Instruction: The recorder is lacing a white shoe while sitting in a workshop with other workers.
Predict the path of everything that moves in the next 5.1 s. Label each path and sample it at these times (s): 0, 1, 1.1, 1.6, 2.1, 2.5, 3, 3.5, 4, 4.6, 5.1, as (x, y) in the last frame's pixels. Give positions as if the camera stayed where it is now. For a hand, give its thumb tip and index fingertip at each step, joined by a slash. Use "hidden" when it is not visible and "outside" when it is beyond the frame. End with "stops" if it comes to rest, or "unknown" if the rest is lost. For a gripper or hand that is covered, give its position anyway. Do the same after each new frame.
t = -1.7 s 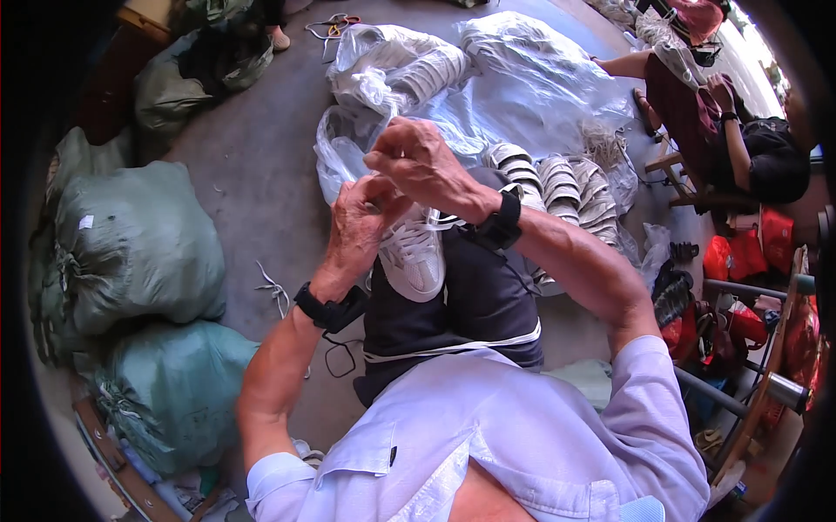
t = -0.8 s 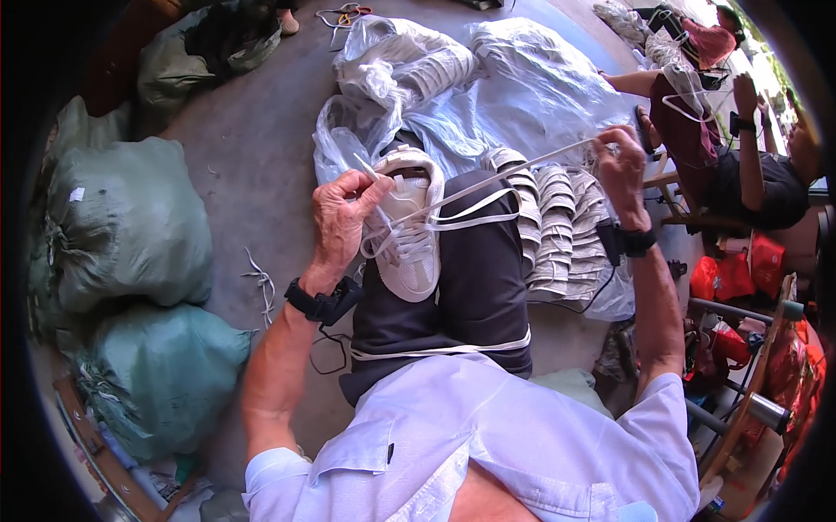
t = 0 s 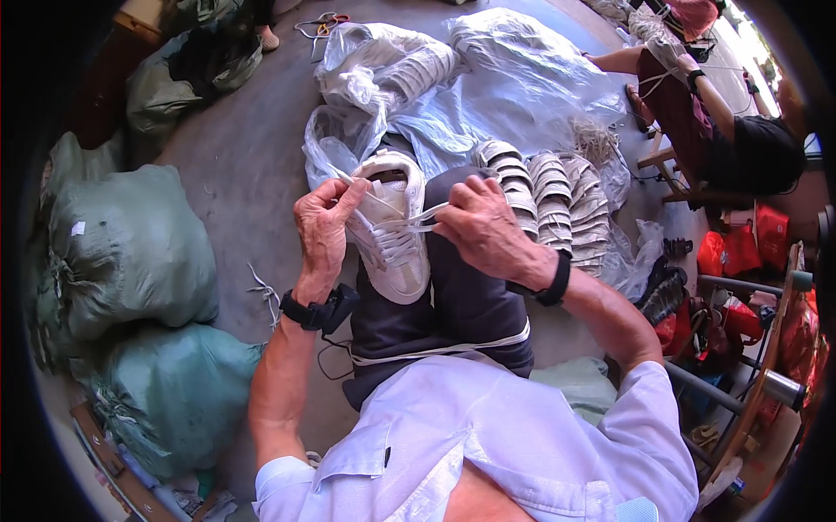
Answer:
white shoelace: (398, 230) (382, 225) (382, 224) (385, 225) (389, 222) (380, 228) (386, 229) stops
left hand: (362, 183)/(366, 192) (99, 306)/(102, 303) (90, 311)/(94, 310) (128, 268)/(134, 273) (141, 274)/(147, 276) (114, 307)/(121, 294) (216, 266)/(219, 251) (299, 242)/(303, 236) (323, 237)/(336, 238) (334, 239)/(344, 237) (343, 235)/(351, 234)
right hand: (440, 232)/(450, 226) (441, 220)/(447, 216) (472, 213)/(480, 210) (634, 159)/(635, 165) (649, 132)/(640, 130) (522, 145)/(521, 152) (434, 215)/(434, 212) (436, 218)/(429, 211) (433, 220)/(437, 212) (431, 216)/(437, 212) (426, 213)/(425, 205)

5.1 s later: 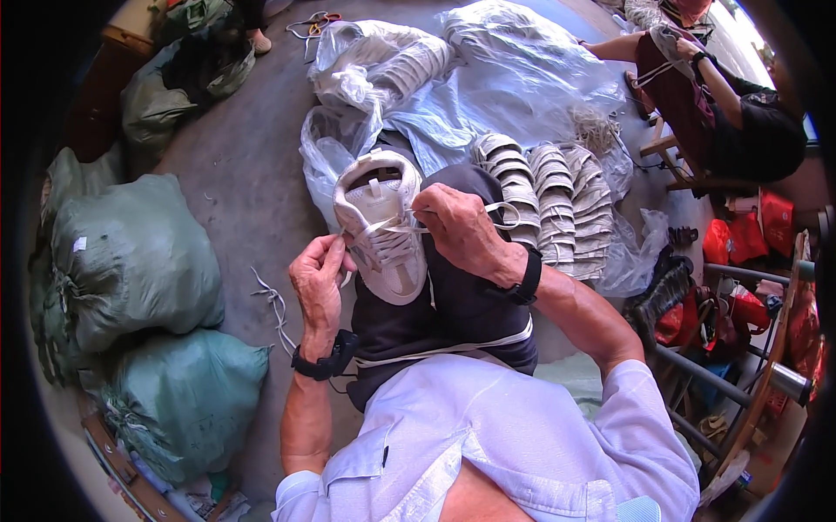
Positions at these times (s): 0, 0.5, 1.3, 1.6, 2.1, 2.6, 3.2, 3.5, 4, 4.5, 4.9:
white sneaker: (381, 227) (383, 229) (385, 231) (389, 231) (392, 242) (385, 235) (387, 236) (387, 232) stops
left hand: (339, 239)/(348, 238) (349, 241)/(356, 245) (356, 217)/(346, 209) (364, 240)/(356, 227) (388, 206)/(385, 207) (351, 191)/(361, 187) (351, 190)/(361, 189) (352, 191)/(363, 191) (353, 192)/(363, 189) (258, 269)/(264, 259) (210, 269)/(216, 258)
right hand: (422, 213)/(420, 205) (412, 209)/(414, 195) (423, 213)/(393, 185) (416, 218)/(410, 200) (358, 173)/(357, 165) (391, 212)/(384, 206) (393, 222)/(390, 220) (540, 114)/(543, 114) (578, 112)/(575, 113) (572, 100)/(560, 95) (593, 84)/(579, 82)

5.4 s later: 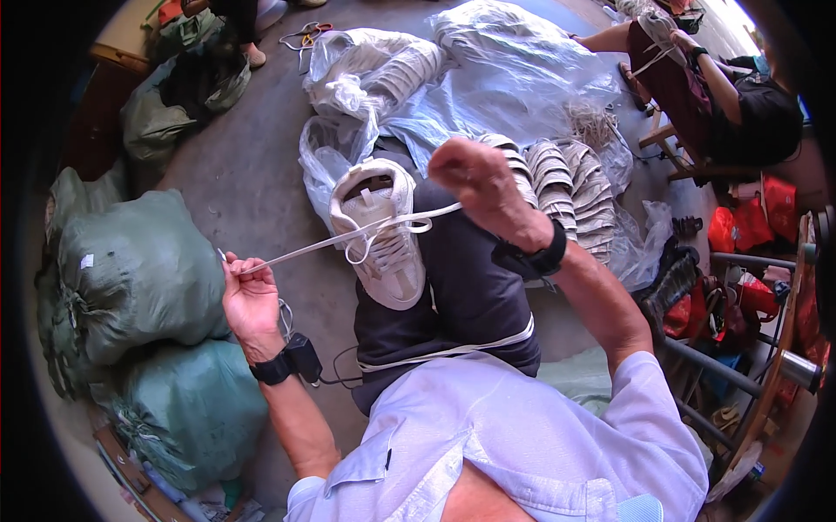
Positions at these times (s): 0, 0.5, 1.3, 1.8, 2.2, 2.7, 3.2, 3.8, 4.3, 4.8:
white shoelace: (384, 230) (381, 232) (372, 248) (446, 207) (446, 205) (391, 220) (388, 222) (386, 222) (400, 220) (412, 226)
left hand: (224, 266)/(228, 252) (242, 255)/(244, 241) (345, 237)/(348, 242) (343, 234)/(341, 244) (335, 237)/(327, 226) (342, 221)/(336, 200) (352, 237)/(338, 225) (329, 246)/(345, 251) (388, 237)/(389, 216) (401, 239)/(391, 232)
right hand: (437, 174)/(436, 168) (422, 216)/(420, 210) (372, 215)/(371, 215) (366, 237)/(355, 228) (356, 234)/(352, 229) (439, 147)/(430, 143) (444, 141)/(443, 142) (446, 144)/(444, 145) (416, 209)/(400, 197) (394, 206)/(408, 203)

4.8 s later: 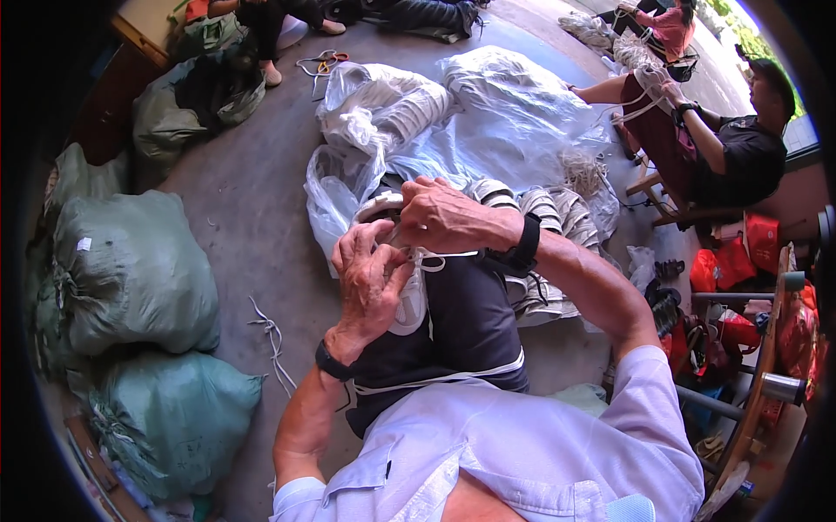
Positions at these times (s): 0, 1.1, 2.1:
white shoelace: (421, 258) (404, 253) (402, 253)
left hand: (410, 270)/(402, 262) (389, 267)/(385, 257) (378, 253)/(369, 246)
right hand: (406, 239)/(418, 237) (444, 161)/(461, 180) (424, 249)/(421, 235)

